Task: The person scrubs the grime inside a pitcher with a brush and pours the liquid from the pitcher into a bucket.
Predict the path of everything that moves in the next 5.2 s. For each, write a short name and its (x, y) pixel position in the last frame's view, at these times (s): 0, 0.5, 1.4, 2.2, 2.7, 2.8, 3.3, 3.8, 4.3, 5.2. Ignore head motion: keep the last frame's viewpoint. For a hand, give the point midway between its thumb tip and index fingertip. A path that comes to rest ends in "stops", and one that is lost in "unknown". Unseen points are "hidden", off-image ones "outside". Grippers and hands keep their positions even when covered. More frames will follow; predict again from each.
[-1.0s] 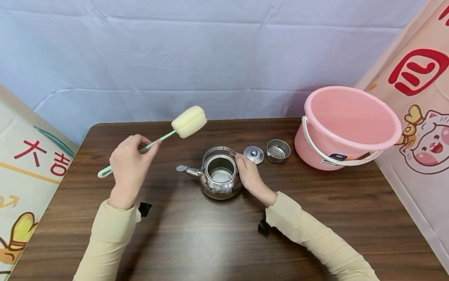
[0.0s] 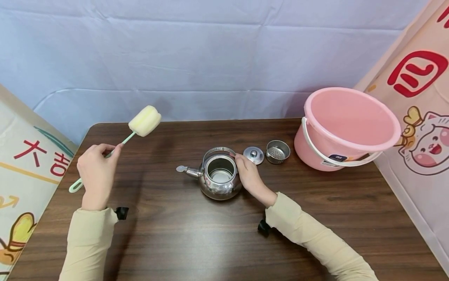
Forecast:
yellow sponge brush with green handle: (124, 142) (117, 148) (114, 161) (118, 167) stops
left hand: (123, 147) (117, 154) (113, 166) (117, 175) (119, 176) (120, 173) (145, 166) (170, 168) (187, 170) (201, 168)

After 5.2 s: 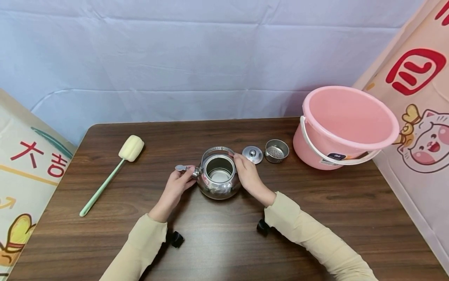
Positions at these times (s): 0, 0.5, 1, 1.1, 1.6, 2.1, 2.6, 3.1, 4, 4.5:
stainless steel teapot: (219, 176) (219, 176) (220, 175) (221, 174) (229, 164) (240, 147) (254, 134) (271, 119) (305, 90) hidden
left hand: (199, 168) (200, 169) (200, 165) (200, 164) (204, 152) (214, 134) (226, 119) (239, 107) (271, 79) unknown
right hand: (238, 154) (239, 155) (240, 154) (241, 153) (249, 141) (262, 123) (278, 107) (296, 93) (336, 75) unknown

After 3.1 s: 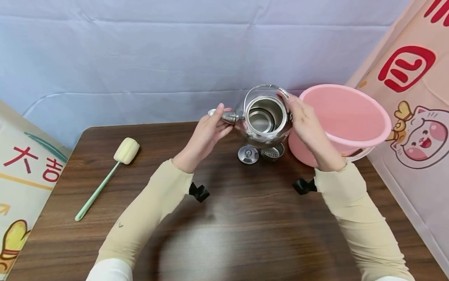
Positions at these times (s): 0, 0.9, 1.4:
stainless steel teapot: (265, 119) (297, 89) hidden
left hand: (232, 107) (264, 79) unknown
right hand: (288, 93) (327, 74) unknown

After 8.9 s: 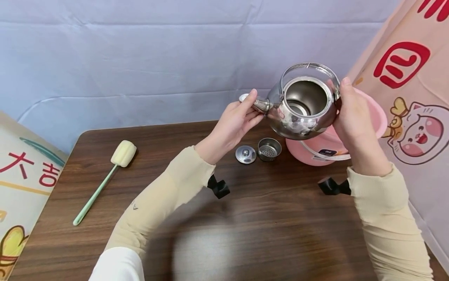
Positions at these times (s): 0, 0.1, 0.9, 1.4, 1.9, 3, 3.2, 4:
stainless steel teapot: (304, 107) (298, 109) (271, 128) (254, 137) (236, 144) (208, 161) (206, 163) (205, 166)
left hand: (263, 94) (260, 98) (240, 119) (223, 130) (207, 138) (179, 154) (177, 157) (179, 161)
right hand: (341, 79) (333, 82) (302, 105) (280, 115) (259, 124) (229, 142) (227, 144) (225, 148)

